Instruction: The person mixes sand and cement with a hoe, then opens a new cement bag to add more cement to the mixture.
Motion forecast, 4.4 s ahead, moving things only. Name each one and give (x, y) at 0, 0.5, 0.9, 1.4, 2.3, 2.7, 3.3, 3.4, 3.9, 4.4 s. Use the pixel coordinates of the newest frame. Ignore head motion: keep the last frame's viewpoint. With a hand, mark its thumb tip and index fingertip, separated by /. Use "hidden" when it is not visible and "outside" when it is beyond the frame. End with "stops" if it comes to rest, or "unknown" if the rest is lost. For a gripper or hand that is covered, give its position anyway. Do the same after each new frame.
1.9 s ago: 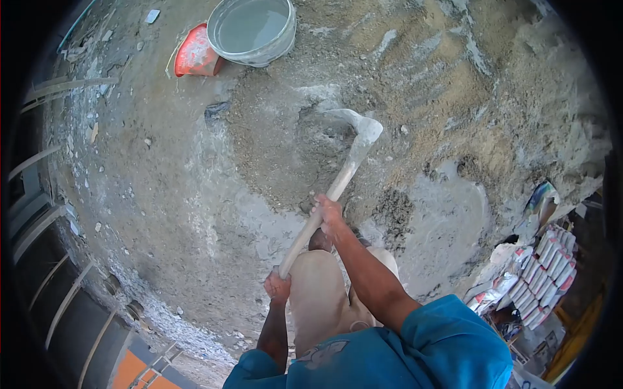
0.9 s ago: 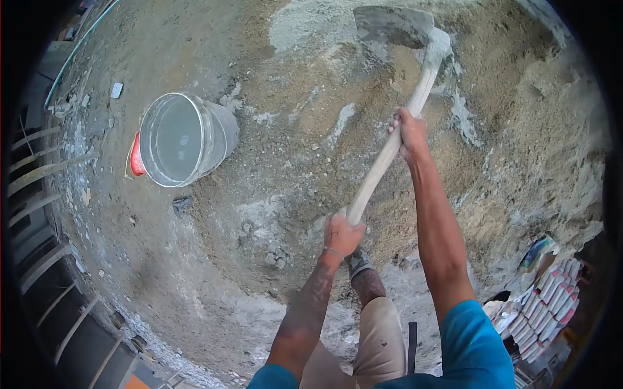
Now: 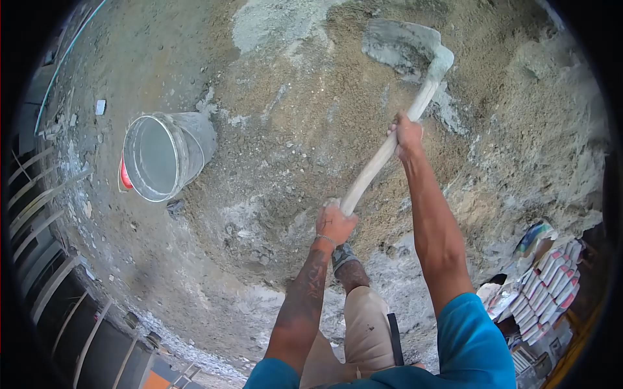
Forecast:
wooden-handled hoe: (401, 134) (415, 162) (431, 173) (327, 234) (338, 252) (342, 239) (281, 281) (295, 256) (280, 279) (260, 309)
left hand: (354, 215)/(342, 207) (353, 226)/(343, 212) (372, 216)/(364, 204) (270, 305)/(263, 299) (302, 329)/(297, 324) (326, 299)/(326, 299) (300, 359)/(300, 356) (309, 337)/(310, 335) (296, 344)/(299, 343) (282, 359)/(282, 354)
right hand: (397, 113)/(395, 119) (416, 142)/(413, 147) (448, 154)/(446, 158) (315, 230)/(312, 235) (316, 269)/(323, 265) (352, 204)/(362, 206) (269, 296)/(281, 287) (289, 257)/(302, 251) (279, 270)/(292, 263) (245, 335)/(252, 327)

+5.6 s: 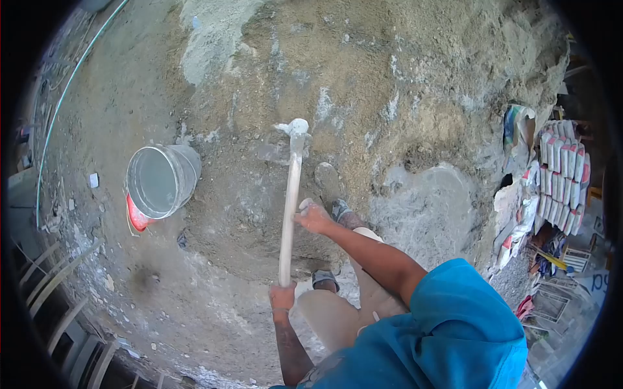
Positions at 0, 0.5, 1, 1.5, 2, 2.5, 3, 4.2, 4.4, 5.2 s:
wooden-handled hoe: (291, 199) (289, 179) hidden hidden hidden hidden hidden hidden hidden hidden
torn paper cement bag: (518, 134) (518, 134) (518, 134) (518, 134) (518, 134) (518, 134) (518, 134) (520, 139) (530, 143) (516, 148)
left hand: (292, 279)/(288, 285) (270, 229)/(252, 230) (354, 67)/(348, 72) (414, 98)/(401, 94) (479, 57)/(474, 56) (507, 109)/(501, 103) (527, 132)/(524, 126) (518, 131)/(517, 130) (527, 131)/(527, 129) (509, 124)/(507, 122)
right hand: (294, 216)/(304, 210) (481, 222)/(483, 227) (408, 305)/(403, 310) (472, 232)/(464, 242) (481, 232)/(476, 234) (494, 209)/(488, 207) (502, 155)/(495, 158) (505, 160)/(501, 162) (519, 160)/(515, 159) (507, 181)/(499, 181)

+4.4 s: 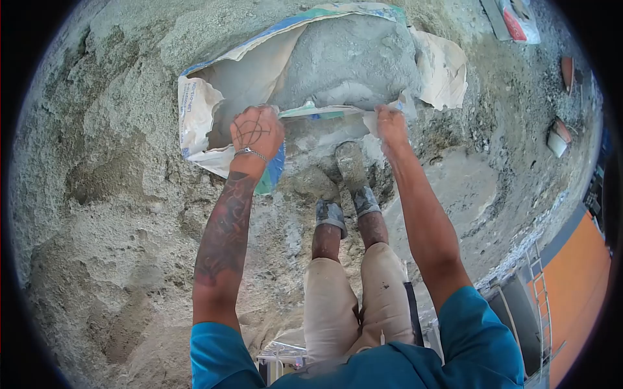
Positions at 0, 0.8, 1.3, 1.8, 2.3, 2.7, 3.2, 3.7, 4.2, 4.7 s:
torn paper cement bag: (316, 78) (333, 82) (320, 86) (328, 82) (324, 90) (324, 94) (324, 93) (326, 92) (354, 84) (353, 86)
left hand: (278, 122)/(271, 117) (292, 177)/(283, 162) (329, 153)/(318, 132) (247, 131)/(206, 145) (228, 129)/(215, 128) (238, 146)/(230, 146) (245, 179)/(244, 172) (246, 56)/(220, 46) (335, 160)/(320, 116) (314, 141)/(308, 126)
right hand: (377, 106)/(373, 114) (420, 104)/(413, 114) (418, 93)/(417, 94) (408, 95)/(408, 104) (409, 83)/(407, 87) (413, 84)/(411, 92) (407, 89)/(410, 89) (405, 76)/(402, 78) (402, 73)/(401, 78) (398, 73)/(393, 78)

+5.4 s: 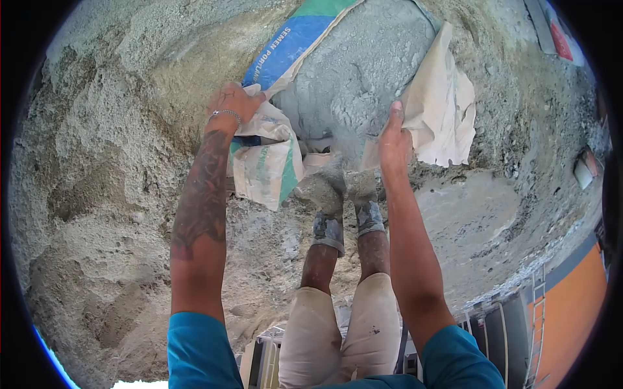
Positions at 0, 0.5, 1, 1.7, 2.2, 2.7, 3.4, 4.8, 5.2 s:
torn paper cement bag: (346, 92) (339, 101) (333, 106) (323, 120) (289, 120) (303, 111) (311, 122) (281, 116) (281, 118)
left hand: (267, 99)/(234, 93) (274, 93)/(245, 70) (390, 183)/(380, 178) (389, 158)/(395, 160) (348, 177)/(360, 186) (376, 160)/(377, 169) (342, 171)/(331, 174) (340, 145)/(334, 156) (351, 149)/(342, 154)
right hand: (398, 102)/(385, 135) (404, 131)/(420, 130) (411, 163)/(418, 166) (432, 36)/(443, 28) (405, 111)/(421, 95) (423, 94)/(443, 85) (427, 83)/(445, 64) (345, 180)/(342, 161) (317, 93)/(336, 62)

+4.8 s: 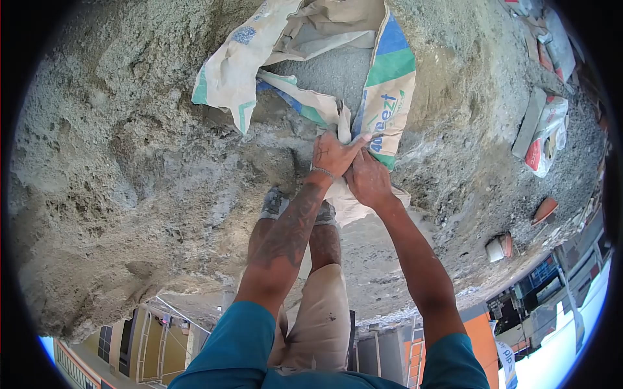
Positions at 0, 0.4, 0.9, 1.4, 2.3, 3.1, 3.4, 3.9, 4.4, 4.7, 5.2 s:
torn paper cement bag: (326, 83) (322, 85) (314, 83) (324, 95) (340, 108) (359, 103) (363, 117) (375, 115) (366, 146) (329, 195) (217, 283)
left hand: (369, 138)/(344, 143) (357, 145)/(342, 144) (355, 148)/(348, 141) (372, 156)/(352, 143) (394, 208)/(385, 206) (379, 175)/(387, 173) (324, 178)/(335, 174) (330, 130)/(341, 147) (327, 162)/(343, 175) (297, 209)/(313, 212) (219, 281)/(230, 278)
right hand: (349, 168)/(355, 151) (395, 93)/(416, 83) (396, 72)/(388, 61) (339, 133)/(346, 102) (344, 103)/(363, 103) (351, 120)/(359, 108) (404, 119)/(405, 115) (397, 139)/(403, 137) (404, 157)/(404, 148) (377, 205)/(380, 186) (222, 304)/(225, 290)

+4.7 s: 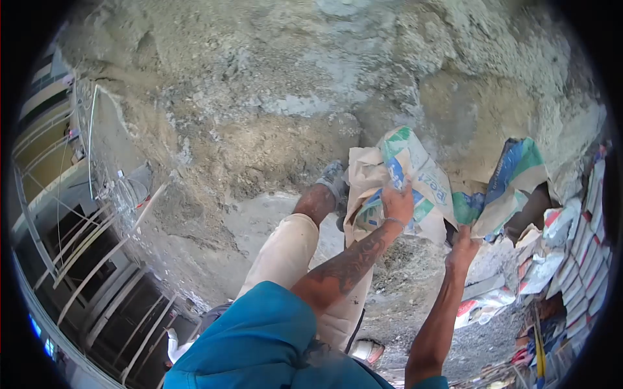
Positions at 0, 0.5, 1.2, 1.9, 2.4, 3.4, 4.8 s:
torn paper cement bag: (438, 194) (262, 143) (161, 115) (185, 109) (175, 112) (134, 130) (121, 131)
left hand: (409, 179)/(403, 191) (245, 144)/(252, 155) (155, 184)/(160, 186) (165, 144)/(173, 145) (173, 132)/(186, 130) (141, 137)/(145, 138) (133, 147)/(140, 149)
right hand: (462, 225)/(465, 219) (275, 164)/(292, 158) (155, 91)/(160, 92) (188, 94)/(199, 94) (172, 105)/(178, 102) (117, 111)/(122, 106) (98, 117)/(104, 113)

